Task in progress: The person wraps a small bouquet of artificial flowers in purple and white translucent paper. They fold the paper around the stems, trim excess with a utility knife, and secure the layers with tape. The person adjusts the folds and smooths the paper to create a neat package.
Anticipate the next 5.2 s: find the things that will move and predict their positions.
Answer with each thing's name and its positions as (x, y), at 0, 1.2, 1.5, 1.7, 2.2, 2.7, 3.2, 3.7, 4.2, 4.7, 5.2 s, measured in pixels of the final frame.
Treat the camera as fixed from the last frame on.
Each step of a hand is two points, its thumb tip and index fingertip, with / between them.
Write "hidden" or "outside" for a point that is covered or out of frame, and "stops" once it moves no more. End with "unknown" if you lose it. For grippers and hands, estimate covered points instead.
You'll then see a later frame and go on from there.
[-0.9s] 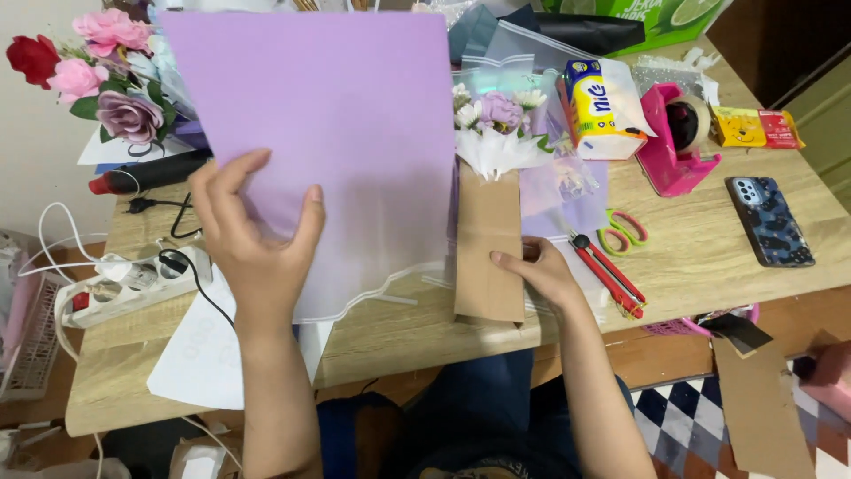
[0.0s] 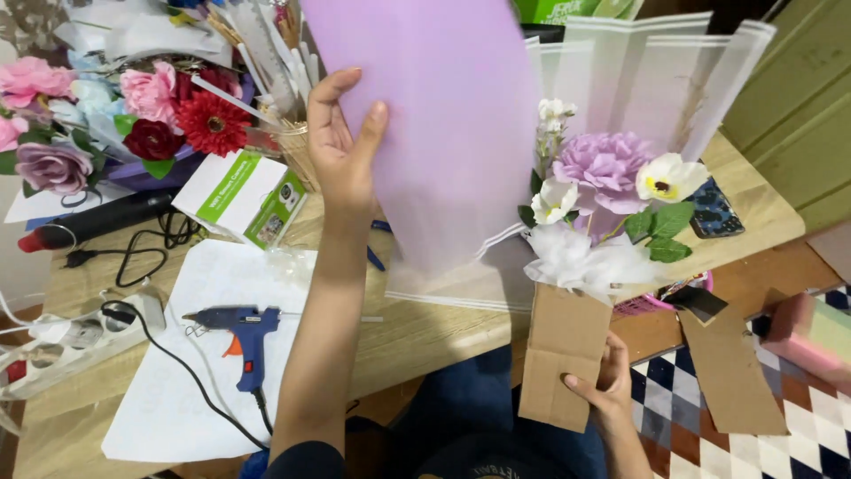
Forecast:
flower bouquet with cardboard base: (585, 266) (487, 245) (462, 266) (462, 266) (445, 264) (394, 238) (434, 177) (451, 206) stops
purple translucent wrapping sheet: (439, 120) (518, 183) (518, 183) (518, 183) (518, 183) (487, 179) (663, 214) (601, 246) (600, 259) (603, 268) (623, 276)
left hand: (379, 105)/(351, 78) (503, 293)/(449, 247) (445, 297)/(462, 266) (441, 291)/(449, 257) (426, 285)/(411, 246) (433, 261)/(358, 211) (475, 191)/(399, 131) (558, 250)/(516, 177) (571, 321)/(549, 264) (537, 302)/(562, 264) (572, 339)/(580, 298)
right hand: (571, 378)/(599, 331) (502, 381)/(553, 320) (515, 333)/(529, 287) (469, 318)/(499, 253) (531, 277)/(527, 246) (481, 269)/(471, 227) (742, 258)/(739, 251) (672, 310)/(686, 313) (627, 340)/(645, 324) (729, 338)/(664, 305) (620, 351)/(621, 328)

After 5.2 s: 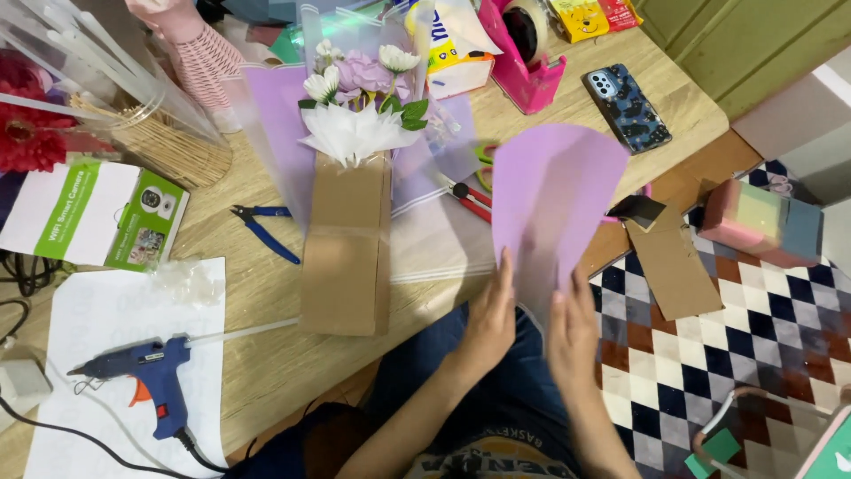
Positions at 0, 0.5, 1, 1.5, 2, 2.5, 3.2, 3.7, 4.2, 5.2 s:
purple translucent wrapping sheet: (548, 220) (515, 241) (552, 248) (554, 253) (564, 276) (557, 283) (561, 238) (586, 245) (582, 256) (623, 245)
left hand: (509, 292)/(509, 251) (527, 309)/(466, 262) (543, 318)/(512, 262) (533, 318)/(531, 290) (509, 325)/(515, 307) (498, 329)/(502, 311) (518, 304)/(506, 305) (518, 304)/(503, 285) (512, 304)/(510, 299) (375, 178)/(334, 170)
right hand: (557, 295)/(557, 270) (548, 298)/(527, 296) (560, 294)/(551, 295) (549, 303)/(545, 296) (625, 296)/(615, 250) (606, 250)/(579, 245) (568, 303)/(570, 267) (524, 300)/(536, 302) (524, 309)/(541, 307) (553, 282)/(567, 285)

